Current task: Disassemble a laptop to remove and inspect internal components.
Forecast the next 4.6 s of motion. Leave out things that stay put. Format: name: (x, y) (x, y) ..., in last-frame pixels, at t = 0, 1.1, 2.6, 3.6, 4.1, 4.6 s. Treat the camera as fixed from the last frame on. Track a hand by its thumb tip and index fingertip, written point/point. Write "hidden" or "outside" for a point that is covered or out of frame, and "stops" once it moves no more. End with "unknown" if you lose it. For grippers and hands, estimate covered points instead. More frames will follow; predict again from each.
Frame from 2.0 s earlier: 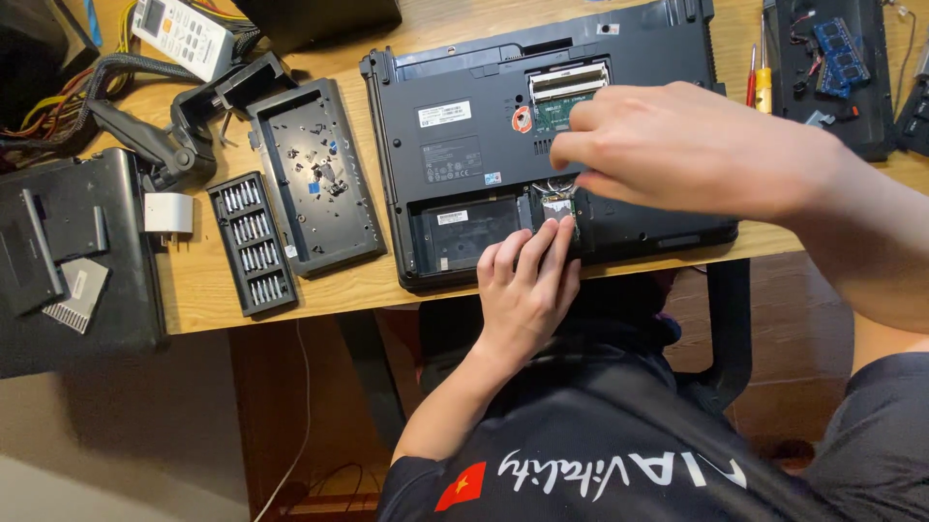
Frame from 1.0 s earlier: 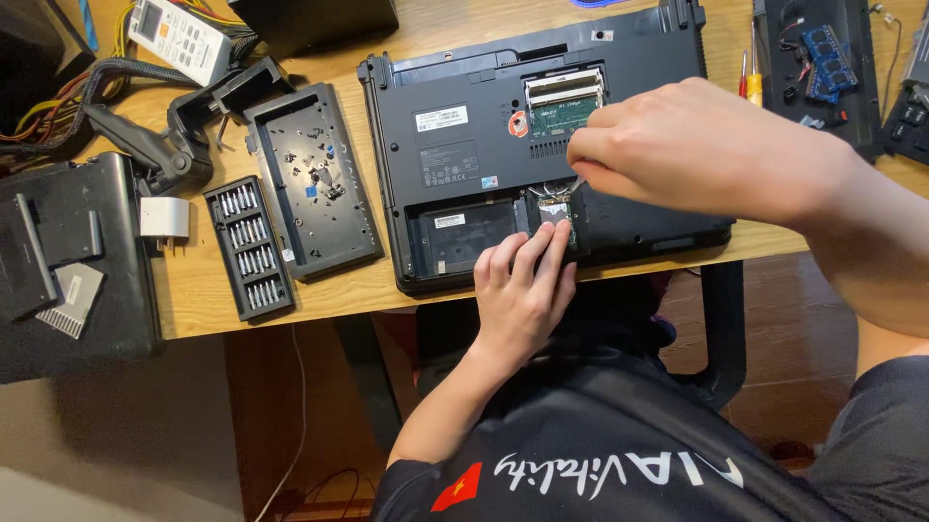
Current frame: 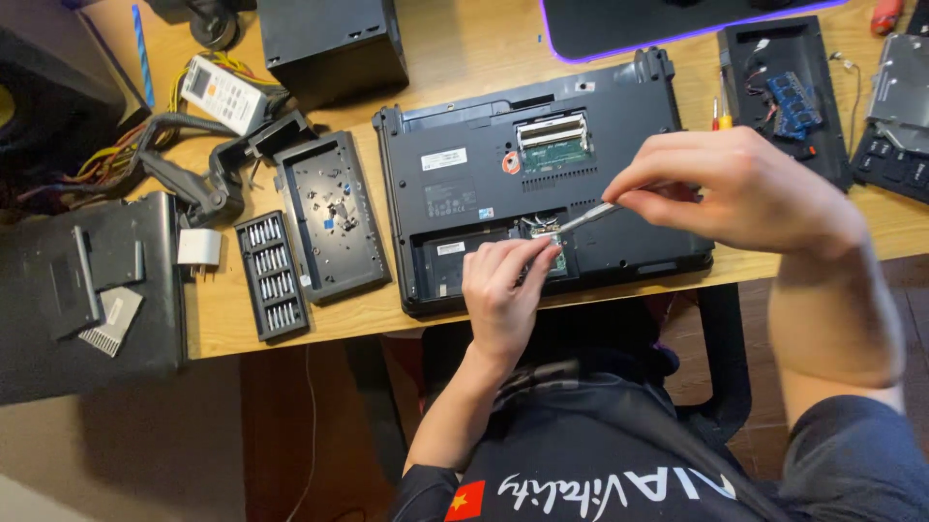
silver precision screwdriver: (592, 215) (636, 311) (628, 328) (637, 291) (588, 196) (552, 215)
left hand: (554, 249)/(545, 238) (580, 294)/(599, 284) (525, 289)/(524, 284) (341, 250)/(336, 247) (558, 271)/(551, 244) (563, 275)/(557, 245)
right hand: (630, 215)/(616, 199) (596, 304)/(605, 291) (575, 297)/(576, 272) (584, 268)/(581, 230) (604, 217)/(598, 179) (571, 218)/(571, 205)

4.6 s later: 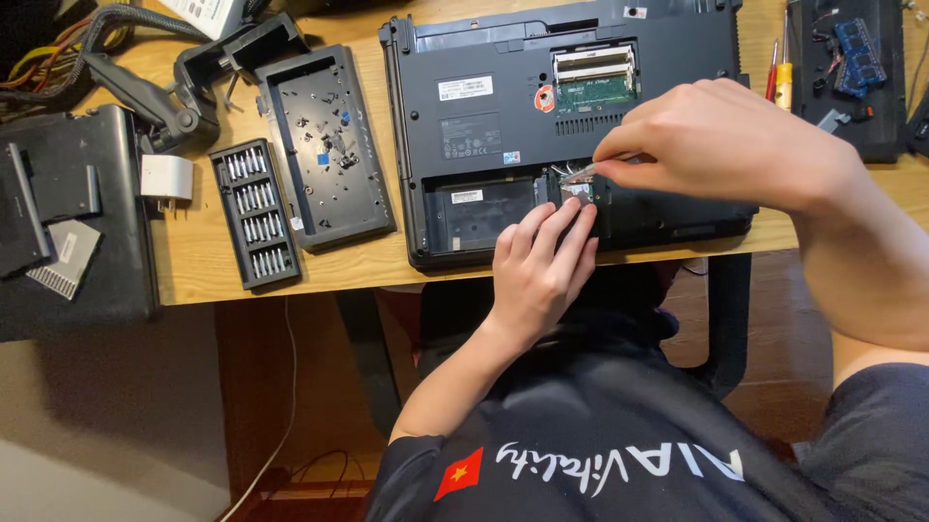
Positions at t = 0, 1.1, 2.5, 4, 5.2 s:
silver precision screwdriver: (588, 170) (588, 171) hidden (587, 164) (630, 192)
left hand: (591, 240)/(589, 206) (588, 242)/(589, 207) (586, 243)/(591, 208) (586, 243)/(591, 207) (573, 228)/(571, 214)
right hand: (612, 176)/(611, 158) (607, 176)/(608, 159) (577, 175)/(592, 146) (605, 174)/(607, 149) (659, 208)/(640, 181)

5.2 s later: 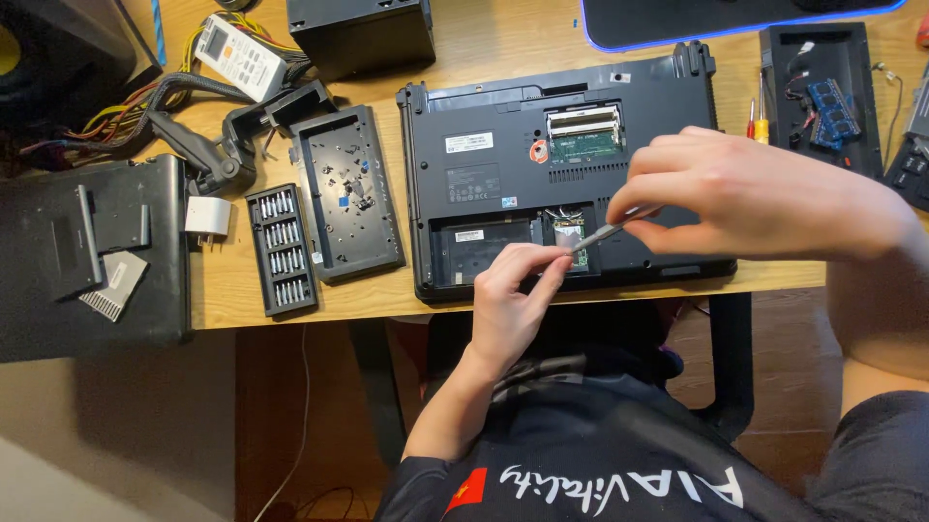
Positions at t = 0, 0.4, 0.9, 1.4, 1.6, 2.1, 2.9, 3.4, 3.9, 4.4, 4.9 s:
silver precision screwdriver: (610, 229) (626, 269) (634, 238) (615, 244) (614, 239) (616, 236) (624, 251) (633, 245) (655, 235) (645, 228) (648, 227)
left hand: (565, 263)/(562, 250) (463, 264)/(467, 258) (299, 247)/(288, 243) (324, 234)/(313, 241) (319, 232)/(310, 238) (330, 237)/(321, 231) (302, 246)/(293, 242) (419, 271)/(412, 268) (557, 232)/(556, 219) (557, 229)/(549, 214) (566, 229)/(550, 216)
right hand: (635, 243)/(618, 221) (665, 268)/(646, 255) (659, 237)/(654, 231) (640, 243)/(633, 235) (638, 239)/(627, 228) (636, 237)/(626, 227) (642, 247)/(640, 242) (641, 249)/(644, 239) (671, 210)/(661, 227) (654, 206)/(649, 223) (656, 205)/(651, 221)

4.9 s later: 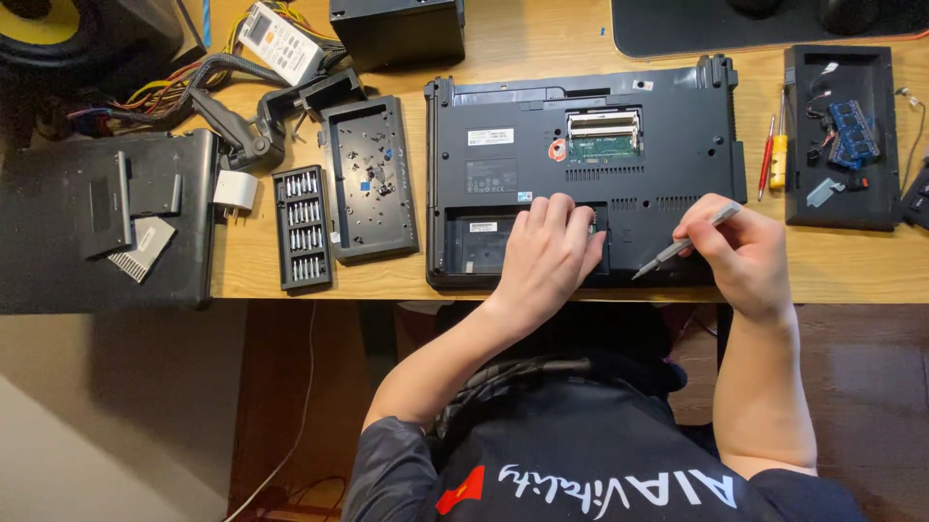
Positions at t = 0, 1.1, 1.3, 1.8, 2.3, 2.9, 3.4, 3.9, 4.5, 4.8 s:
silver precision screwdriver: (682, 244) (681, 246) (681, 245) (683, 248) (680, 250) (683, 252) (682, 254) (681, 253) (634, 186) (634, 185)
left hand: (600, 238)/(586, 224) (592, 243)/(583, 222) (591, 244)/(582, 223) (595, 245)/(579, 228) (592, 252)/(573, 222) (592, 263)/(576, 223) (593, 263)/(573, 226) (560, 255)/(559, 236) (577, 296)/(576, 273) (579, 298)/(573, 247)
right hand: (693, 222)/(685, 237) (692, 226)/(684, 238) (693, 225)/(685, 237) (691, 229)/(685, 241) (691, 229)/(684, 242) (692, 230)/(686, 242) (692, 232)/(686, 248) (695, 230)/(687, 245) (642, 162)/(637, 179) (640, 152)/(635, 179)

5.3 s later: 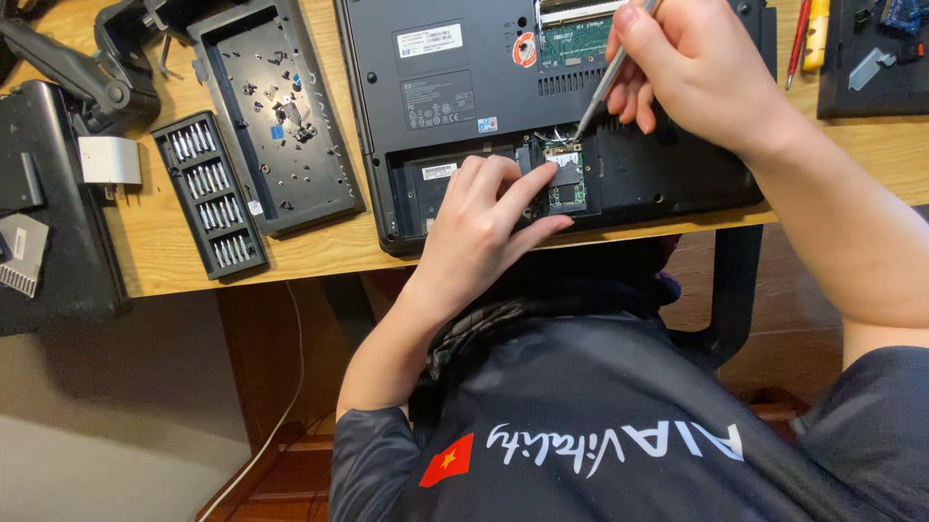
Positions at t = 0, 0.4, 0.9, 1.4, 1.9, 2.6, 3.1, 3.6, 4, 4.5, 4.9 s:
silver precision screwdriver: (613, 70) (617, 80) (615, 84) (613, 89) (613, 87) (611, 66) (641, 71) (611, 174) (639, 147) (673, 92) (674, 87)
small green wireless card: (566, 178) (566, 178) (566, 178) (562, 175) (568, 170) (575, 176) (568, 178) (558, 171) (641, 155) (648, 128) (640, 115)
thin antenna wires: (555, 138) (555, 138) (555, 138) (555, 138) (555, 138) (555, 138) (555, 138) (555, 138) (567, 130) (580, 121) (585, 119)
left hand: (562, 223)/(547, 162) (582, 198)/(555, 140) (554, 169)/(549, 148) (565, 206)/(551, 143) (564, 194)/(559, 142) (549, 194)/(550, 162) (545, 198)/(555, 170) (555, 174)/(541, 162) (568, 157)/(570, 131) (578, 144)/(568, 131) (579, 142)/(575, 127)
right hand: (625, 14)/(615, 59) (648, 5)/(635, 54) (650, 13)/(634, 60) (648, 18)/(631, 62) (644, 16)/(629, 60) (618, 11)/(613, 52) (639, 6)/(630, 60) (587, 196)/(570, 147) (599, 168)/(602, 113) (620, 126)/(610, 101) (622, 116)/(609, 111)

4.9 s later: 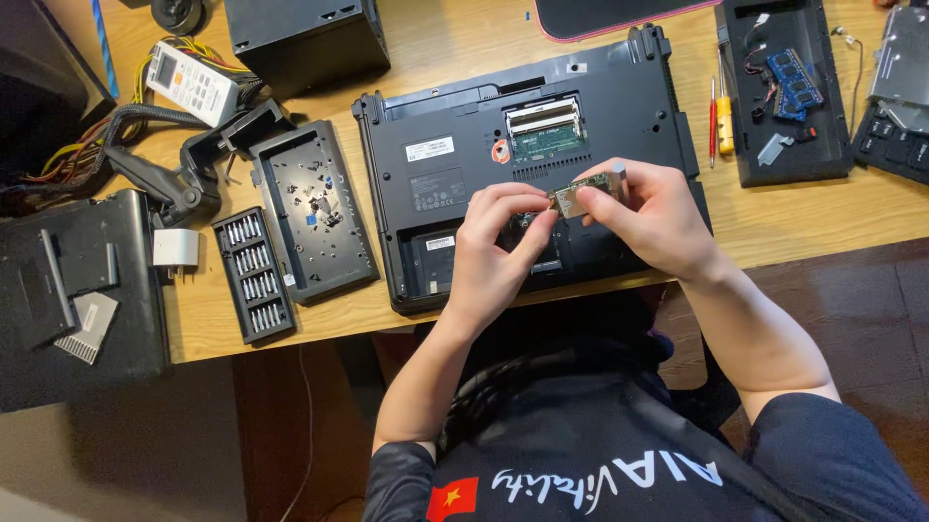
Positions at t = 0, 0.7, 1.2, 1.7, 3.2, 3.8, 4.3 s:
silver precision screwdriver: (621, 174) (629, 182) (618, 185) (644, 183) (632, 268) (647, 277) (653, 282)
small green wireless card: (584, 196) (589, 191) (581, 191) (603, 192) (592, 288) (595, 276) (594, 283)
left hand: (549, 217)/(544, 206) (546, 219)/(531, 208) (547, 213)/(541, 204) (553, 222)/(548, 208) (591, 314)/(590, 266) (593, 303)/(585, 258) (595, 307)/(588, 260)
right hand: (584, 197)/(574, 193) (587, 192)/(584, 187) (580, 194)/(580, 188) (607, 189)/(599, 183) (601, 310)/(589, 268) (604, 300)/(602, 260) (617, 287)/(603, 264)

